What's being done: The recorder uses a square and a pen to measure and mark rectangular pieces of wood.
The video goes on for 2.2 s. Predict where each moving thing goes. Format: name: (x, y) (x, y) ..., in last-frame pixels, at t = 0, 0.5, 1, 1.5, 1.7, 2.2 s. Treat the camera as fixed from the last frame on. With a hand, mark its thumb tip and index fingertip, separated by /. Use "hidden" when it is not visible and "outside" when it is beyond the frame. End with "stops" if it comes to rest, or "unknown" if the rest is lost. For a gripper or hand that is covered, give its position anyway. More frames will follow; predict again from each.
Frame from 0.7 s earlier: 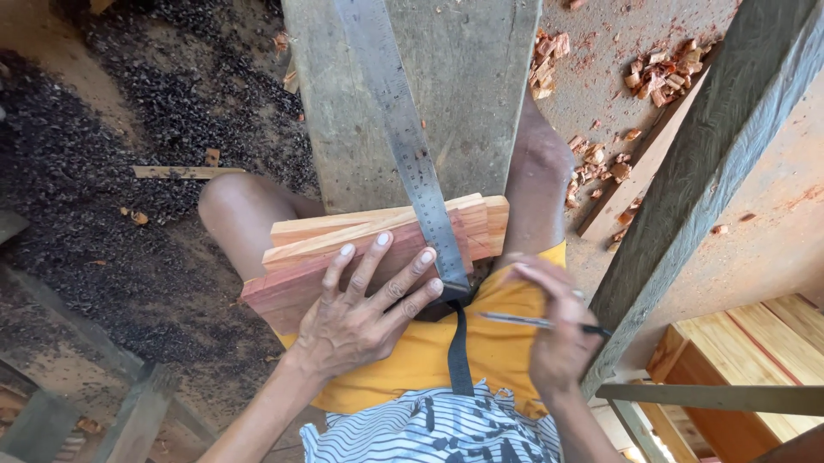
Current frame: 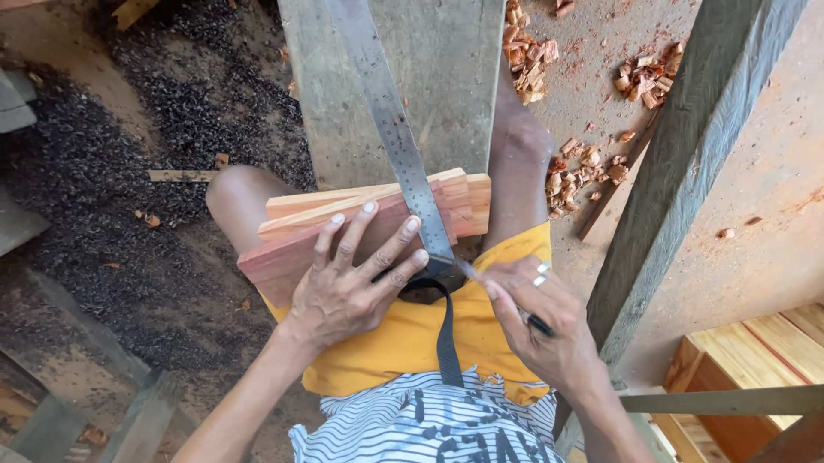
steel try square with black handle: (402, 148) (497, 188) (640, 260) (601, 258) (577, 305) (594, 337)
pen with black cap: (511, 304) (518, 281) (622, 338) (594, 338) (582, 372) (596, 375)
reddish rectangular wood piece: (340, 250) (351, 279) (303, 262) (347, 267) (351, 280) (377, 267)
left hand: (399, 279)/(421, 251) (401, 313)/(398, 250) (239, 300)/(193, 247) (325, 317)/(262, 286) (349, 319)/(299, 289) (377, 300)/(319, 263)
right hand: (495, 288)/(486, 275) (492, 284)/(493, 294) (596, 328)/(587, 333) (563, 332)/(554, 322) (554, 354)/(578, 327) (577, 364)/(575, 355)

